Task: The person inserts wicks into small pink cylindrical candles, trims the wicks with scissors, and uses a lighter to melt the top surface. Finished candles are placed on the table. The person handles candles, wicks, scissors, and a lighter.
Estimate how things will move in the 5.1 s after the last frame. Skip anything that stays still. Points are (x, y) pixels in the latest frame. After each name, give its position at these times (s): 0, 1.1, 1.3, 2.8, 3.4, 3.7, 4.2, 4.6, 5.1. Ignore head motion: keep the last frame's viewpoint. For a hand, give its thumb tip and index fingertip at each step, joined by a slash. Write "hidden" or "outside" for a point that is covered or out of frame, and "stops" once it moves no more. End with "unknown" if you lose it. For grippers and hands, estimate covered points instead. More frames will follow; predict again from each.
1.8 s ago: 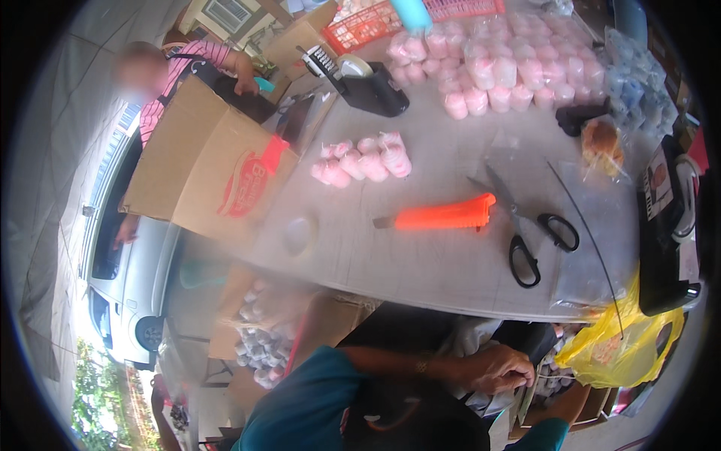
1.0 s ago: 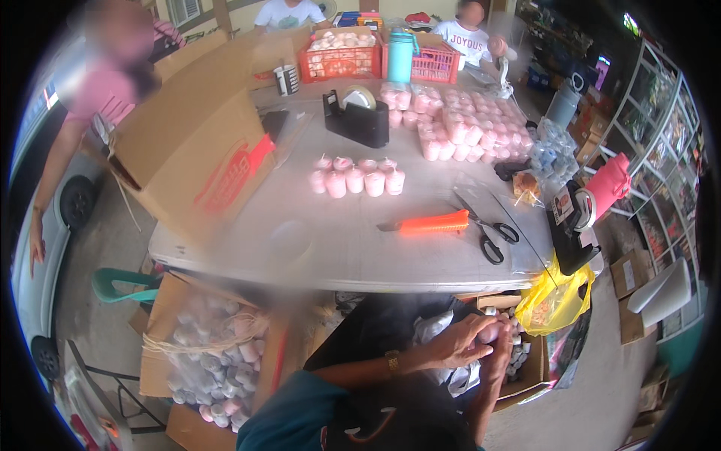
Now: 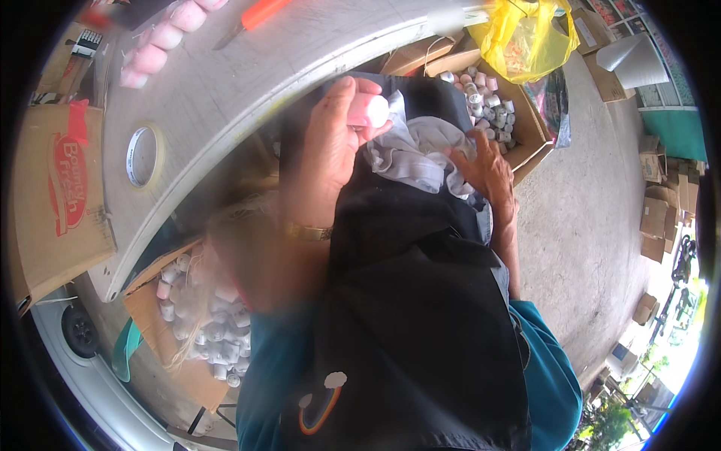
small pink candle: (367, 110) hidden hidden hidden hidden hidden hidden (373, 128) (328, 86)
light grey cloth: (419, 156) (412, 136) (451, 117) (440, 114) (433, 115) (437, 116) (409, 118) (308, 175) (362, 192)
left hand: (345, 85)/(368, 92) (400, 115)/(397, 131) (415, 110)/(409, 101) (425, 92)/(427, 86) (413, 90)/(414, 94) (388, 79)/(385, 78) (402, 136)/(394, 111) (395, 119)/(381, 91) (376, 75)/(332, 39)
right hand: (449, 151)/(469, 137) (427, 94)/(425, 92) (516, 109)/(468, 82) (443, 71)/(458, 61) (433, 74)/(449, 71) (455, 69)/(473, 60) (388, 101)/(413, 99) (339, 160)/(351, 148) (363, 167)/(361, 159)

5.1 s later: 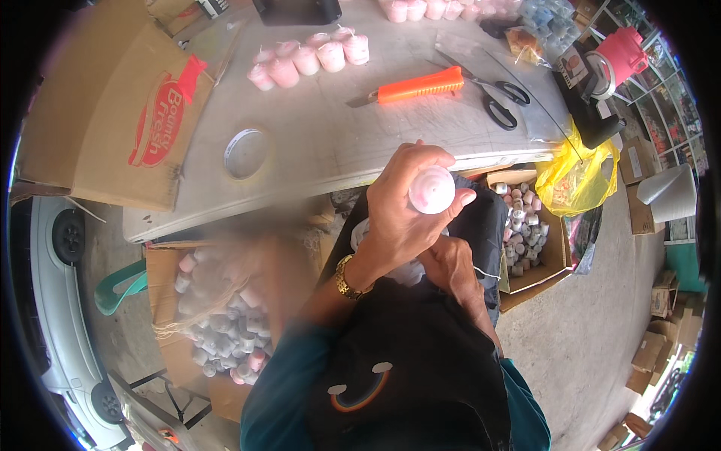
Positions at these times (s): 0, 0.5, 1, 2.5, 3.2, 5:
small pink candle: (431, 189) (448, 195) (454, 202) (447, 213) hidden (428, 182)
light grey cloth: (403, 266) (411, 265) (415, 265) (495, 215) (477, 248) (431, 246)
left hand: (463, 193)/(450, 159) (471, 197)/(463, 159) (471, 190)/(465, 172) (455, 203)/(458, 196) (462, 202)/(468, 195) (441, 191)/(434, 151)
right hand: (416, 248)/(417, 241) (448, 246)/(444, 241) (427, 258)/(427, 238) (500, 224)/(513, 214) (478, 248)/(499, 224) (472, 97)/(463, 78)

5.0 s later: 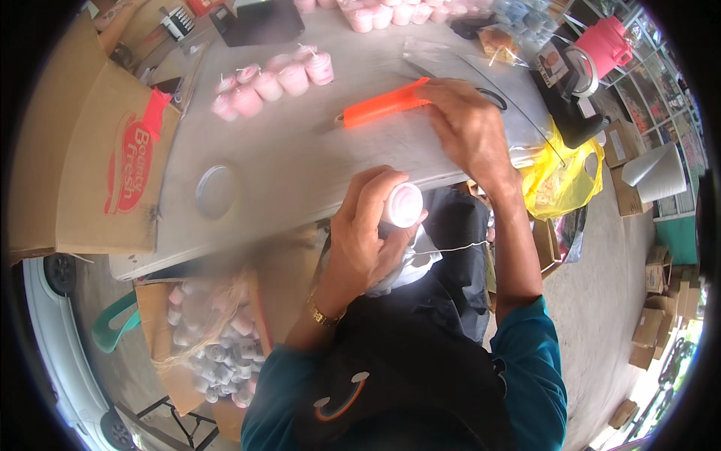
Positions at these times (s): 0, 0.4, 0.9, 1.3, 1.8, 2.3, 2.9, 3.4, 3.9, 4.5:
small pink candle: (402, 205) (391, 198) (420, 199) (429, 202) (430, 207) (428, 211) (427, 218) (439, 215) (427, 205) (421, 222)
orange utility knife: (385, 104) (411, 61) (498, 151) (552, 239) (550, 243) (550, 234) (552, 220) (552, 217) (551, 214) (480, 214)
left hand: (417, 211)/(406, 173) (408, 202)/(394, 161) (428, 194)/(436, 166) (436, 209)/(443, 173) (430, 217)/(444, 186) (437, 229)/(437, 189) (439, 246)/(446, 197) (445, 221)/(454, 205) (415, 173)/(446, 211) (425, 261)/(437, 183)
right hand: (445, 106)/(434, 88) (409, 87)/(401, 48) (474, 202)/(466, 185) (446, 223)/(466, 198) (429, 234)/(458, 202) (425, 241)/(459, 201) (436, 243)/(461, 214) (440, 241)/(463, 200) (454, 231)/(478, 217) (465, 204)/(474, 194)

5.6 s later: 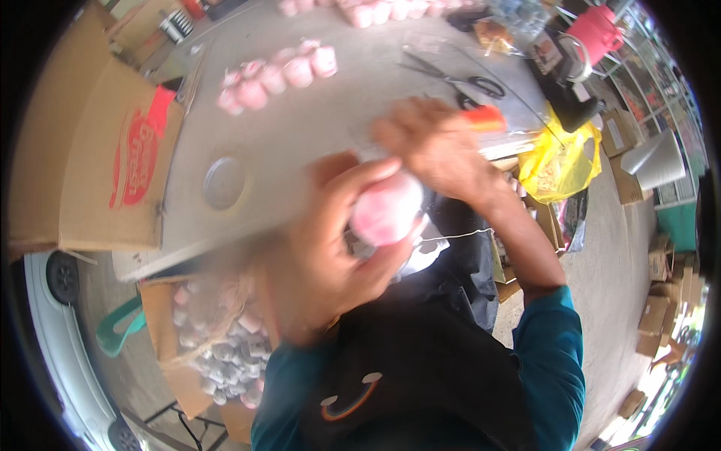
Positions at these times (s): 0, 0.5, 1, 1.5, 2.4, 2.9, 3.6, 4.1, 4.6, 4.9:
small pink candle: (386, 207) (337, 204) (337, 182) (364, 154) (381, 162) (381, 165) (380, 165) (382, 164) (388, 165) (377, 172)
orange utility knife: (467, 120) (361, 103) stops
short white wick: hidden hidden hidden (427, 182) (412, 186) (415, 188) (431, 191) (432, 185) (439, 182) (442, 213)
left hand: (401, 224)/(385, 166) (364, 227)/(315, 157) (369, 212)/(330, 151) (333, 157)/(358, 123) (365, 169)/(375, 126) (365, 168)/(374, 126) (363, 170)/(376, 126) (354, 163)/(375, 127) (366, 162)/(380, 128) (371, 175)/(360, 135)
right hand: (403, 145)/(397, 137) (399, 182)/(395, 170) (359, 246)/(364, 242) (431, 198)/(434, 185) (425, 195)/(427, 179) (427, 192)/(435, 189) (418, 190)/(425, 183) (417, 189)/(419, 175) (419, 181)/(421, 176) (414, 182)/(418, 177)

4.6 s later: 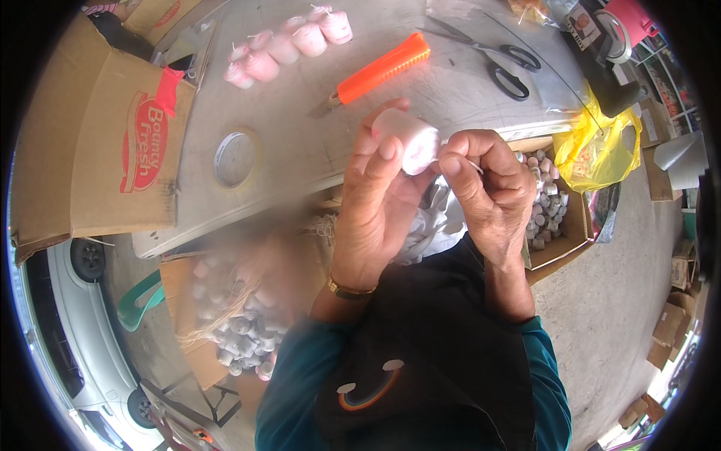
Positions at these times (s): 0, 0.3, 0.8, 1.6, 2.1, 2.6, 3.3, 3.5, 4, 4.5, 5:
small pink candle: (406, 140) (393, 148) (385, 150) (406, 143) (415, 139) (416, 147) (413, 151) (418, 151) (423, 161) (448, 214) (459, 208)
short white wick: (464, 162) (466, 197) (468, 194) (439, 153) (455, 152) (448, 156) (444, 168) (429, 160) (394, 144) (453, 174) (490, 167)
left hand: (379, 137)/(399, 98) (385, 152)/(376, 106) (399, 157)/(364, 114) (418, 157)/(389, 111) (426, 156)/(400, 108) (427, 160)/(405, 111) (422, 166)/(399, 113) (423, 164)/(404, 114) (418, 165)/(422, 127) (450, 184)/(470, 196) (467, 181)/(479, 187)
right hand: (440, 159)/(444, 153) (435, 160)/(441, 154) (432, 169)/(431, 147) (441, 167)/(441, 147) (452, 167)/(460, 153) (440, 168)/(454, 149) (450, 178)/(457, 167) (455, 183)/(456, 164) (448, 194)/(458, 165) (462, 182)/(459, 168) (510, 149)/(512, 152)

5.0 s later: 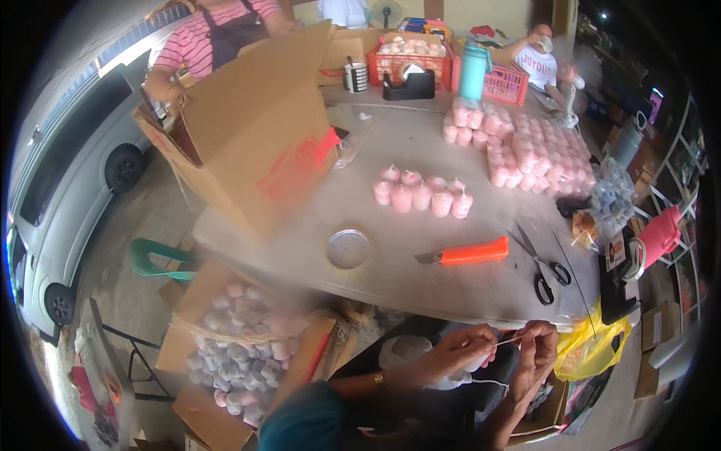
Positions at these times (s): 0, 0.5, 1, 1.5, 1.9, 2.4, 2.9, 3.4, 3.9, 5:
small pink candle: (475, 360) (473, 356) (469, 353) (466, 349) (463, 351) hidden hidden hidden hidden (475, 354)
short white wick: (507, 341) (497, 374) (495, 354) (499, 340) hidden hidden hidden hidden hidden (512, 352)
left hand: (489, 344)/(494, 351) (493, 362)/(500, 354) (488, 351)/(494, 343) (490, 348)/(490, 343) (486, 346)/(489, 341) (487, 336)/(494, 323) (487, 332)/(491, 322) (488, 319)/(485, 319) (489, 332)/(493, 329) (490, 354)/(495, 351)
right hand: (525, 333)/(525, 335) (509, 349)/(512, 352) (501, 345)/(509, 347) (502, 350)/(509, 347) (494, 350)/(501, 340) (503, 330)/(504, 329) (500, 327)/(501, 328) (498, 326)/(500, 327) (500, 334)/(503, 334) (527, 350)/(533, 346)

